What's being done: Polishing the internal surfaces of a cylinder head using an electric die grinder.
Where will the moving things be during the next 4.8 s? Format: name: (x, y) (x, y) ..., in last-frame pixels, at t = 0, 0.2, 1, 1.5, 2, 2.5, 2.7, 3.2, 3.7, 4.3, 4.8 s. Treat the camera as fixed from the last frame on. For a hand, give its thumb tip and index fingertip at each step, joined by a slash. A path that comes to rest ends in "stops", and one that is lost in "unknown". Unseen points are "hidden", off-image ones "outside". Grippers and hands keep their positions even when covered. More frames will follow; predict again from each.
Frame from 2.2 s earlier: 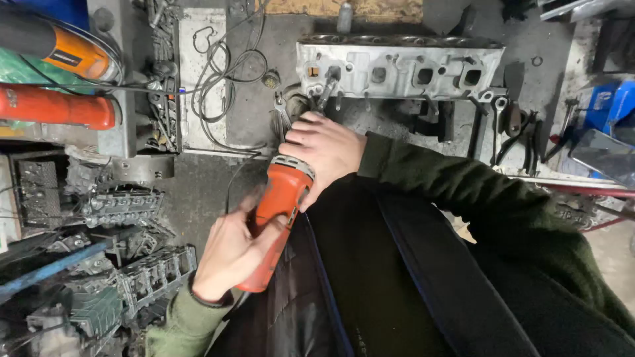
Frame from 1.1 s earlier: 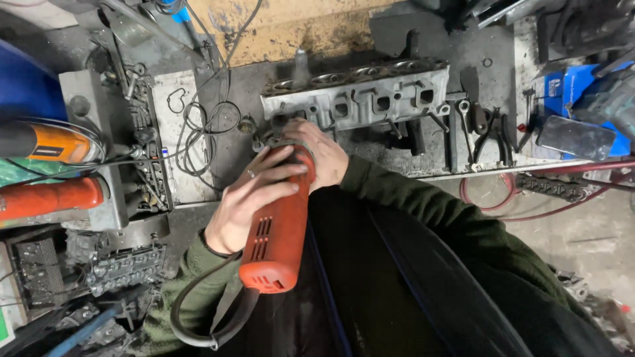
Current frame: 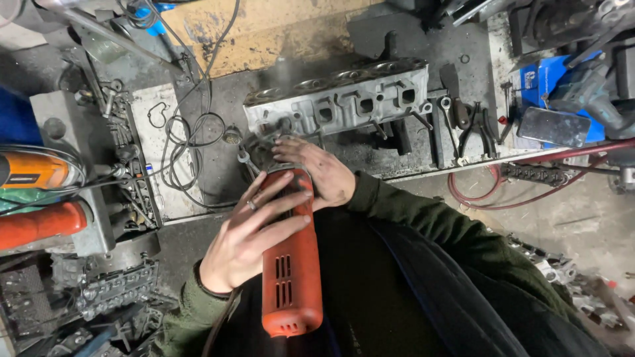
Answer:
red electric die grinder: (289, 223) (287, 218) (289, 224) (291, 226) (289, 231) (285, 221) (287, 220) (277, 241) (329, 245) (344, 219) (347, 219)
left hand: (293, 242)/(301, 215) (293, 244)/(301, 216) (302, 247)/(307, 216) (304, 246)/(307, 217) (302, 252)/(308, 226) (295, 242)/(300, 216) (296, 239)/(303, 218) (288, 265)/(290, 241) (342, 270)/(351, 247) (367, 239)/(374, 212) (370, 241)/(382, 211)
right hand: (296, 210)/(280, 155) (297, 204)/(284, 146) (296, 216)/(284, 155) (295, 219)/(284, 158) (293, 217)/(281, 162) (289, 204)/(280, 153) (290, 201)/(281, 153) (283, 229)/(273, 167) (329, 228)/(319, 172) (341, 205)/(333, 151) (345, 208)/(341, 150)

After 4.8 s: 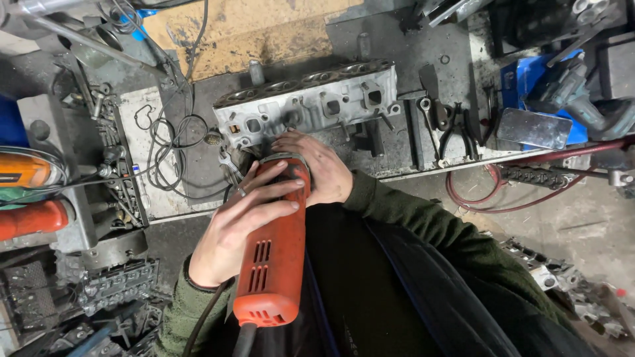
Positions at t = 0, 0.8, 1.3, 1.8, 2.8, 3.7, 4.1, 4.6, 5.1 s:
red electric die grinder: (276, 216) (269, 201) (278, 215) (327, 202) (352, 201) (321, 204) (344, 223) (394, 210) (359, 159)
left hand: (290, 237)/(294, 208) (279, 222)/(285, 196) (287, 241)/(294, 213) (339, 221)/(354, 192) (362, 230)/(383, 196) (323, 231)/(341, 205) (350, 242)/(366, 214) (409, 235)/(428, 205) (317, 163)/(330, 153)
right hand: (288, 205)/(280, 148) (282, 186)/(278, 137) (280, 206)/(279, 147) (335, 185)/(328, 135) (344, 189)/(343, 135) (325, 182)/(322, 140) (339, 196)/(332, 152) (379, 196)/(374, 147) (393, 200)/(394, 141)

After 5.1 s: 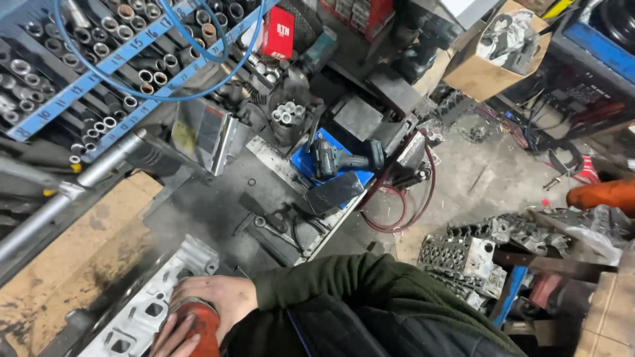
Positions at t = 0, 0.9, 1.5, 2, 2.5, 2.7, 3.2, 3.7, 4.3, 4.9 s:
red electric die grinder: (196, 325) outside outside (203, 328) (218, 299) (210, 300) (212, 313) (210, 327) outside outside
left hand: (188, 349)/(189, 332) outside/(181, 343) outside outside/(184, 340) (213, 319)/(191, 303) (215, 316)/(190, 301) (211, 339)/(191, 323) outside/(183, 352) outside outside
right hand: (213, 351)/(175, 310) (190, 341)/(170, 298) (188, 333)/(167, 305) (189, 289)/(177, 279) (198, 262)/(189, 261) (191, 275)/(178, 269) (195, 281)/(184, 272) (201, 283)/(191, 273) (145, 342)/(124, 339) (159, 330)/(146, 324)

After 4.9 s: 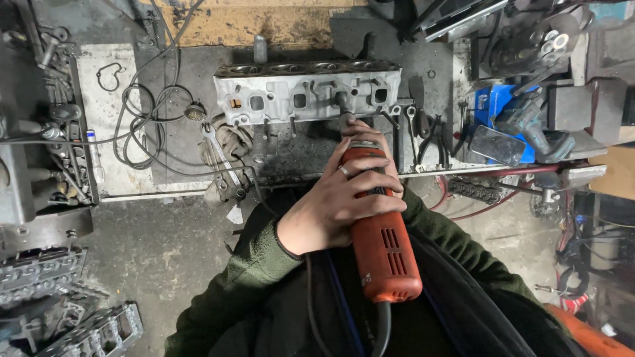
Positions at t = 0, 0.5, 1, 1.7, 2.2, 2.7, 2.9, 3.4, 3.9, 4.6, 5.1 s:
red electric die grinder: (375, 200) (391, 215) (333, 203) (316, 200) (233, 213) (228, 203) (232, 202) (231, 211) (237, 196) (262, 191) (261, 207)
left hand: (377, 234)/(402, 208) (386, 249)/(420, 222) (339, 235)/(348, 208) (302, 244)/(311, 210) (220, 246)/(201, 230) (209, 231)/(192, 210) (211, 234)/(196, 209) (209, 235)/(197, 205) (222, 213)/(218, 185) (268, 190)/(258, 157) (259, 222)/(261, 186)
right hand: (367, 156)/(354, 139) (365, 161)/(364, 146) (319, 168)/(305, 141) (298, 166)/(295, 138) (215, 200)/(205, 154) (210, 189)/(202, 142) (212, 190)/(202, 143) (213, 188)/(205, 140) (222, 183)/(212, 129) (243, 177)/(224, 126) (240, 183)/(230, 138)

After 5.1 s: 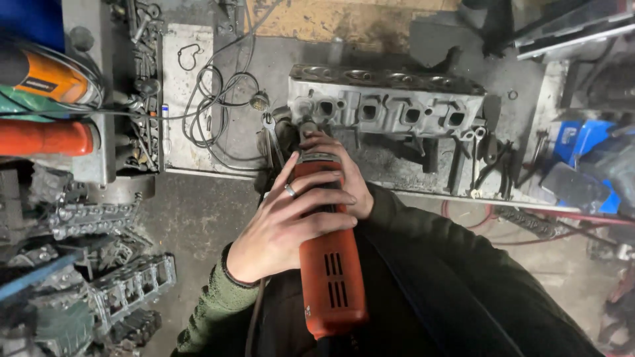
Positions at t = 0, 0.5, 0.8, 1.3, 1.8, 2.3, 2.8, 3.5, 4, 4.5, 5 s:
red electric die grinder: (325, 220) (238, 224) (212, 225) (155, 203) (195, 161) (211, 150) (201, 149) (182, 151) (161, 168) stops
orange and grey die grinder: (36, 74) (36, 74) (36, 74) (36, 74) (36, 74) (36, 74) (36, 74) (36, 74) (1, 50) outside (53, 83)
black power cord with plug: hidden hidden hidden hidden hidden hidden hidden (99, 73) (118, 57) (138, 39) (159, 20)
left hand: (335, 251)/(349, 220) (243, 255)/(251, 236) (214, 252)/(219, 241) (126, 208)/(140, 172) (218, 179)/(190, 149) (232, 165)/(201, 137) (224, 160)/(194, 139) (196, 159)/(172, 140) (32, 45)/outside (27, 31)/outside (97, 101)/(1, 73)
right hand: (313, 196)/(312, 149) (260, 218)/(276, 154) (230, 217)/(263, 161) (182, 200)/(174, 157) (243, 179)/(246, 144) (278, 176)/(294, 147) (277, 175)/(292, 151) (276, 170)/(292, 148) (273, 169)/(290, 146) (270, 173)/(283, 153) (52, 123)/(62, 56)

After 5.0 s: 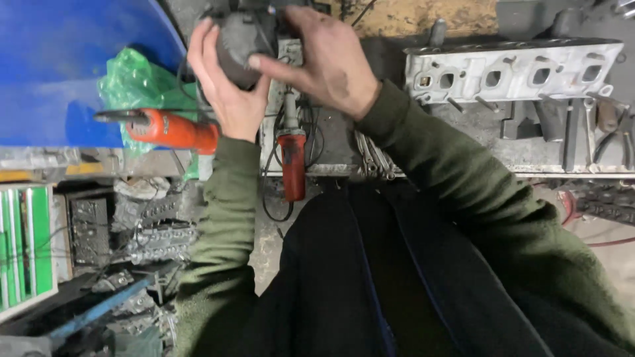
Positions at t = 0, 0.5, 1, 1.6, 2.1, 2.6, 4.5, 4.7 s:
orange and grey die grinder: (241, 48) (196, 45) (126, 51) (182, 71) (73, 121) (161, 289) hidden hidden
black power cord with plug: (278, 22) (277, 45) (277, 64) (302, 75) (313, 48) (305, 82) (377, 35) (377, 40)
left hand: (259, 73)/(212, 34) (231, 64)/(164, 26) (120, 23)/(67, 48) (209, 68)/(125, 60) (102, 110)/outside (179, 307)/(104, 244) unknown

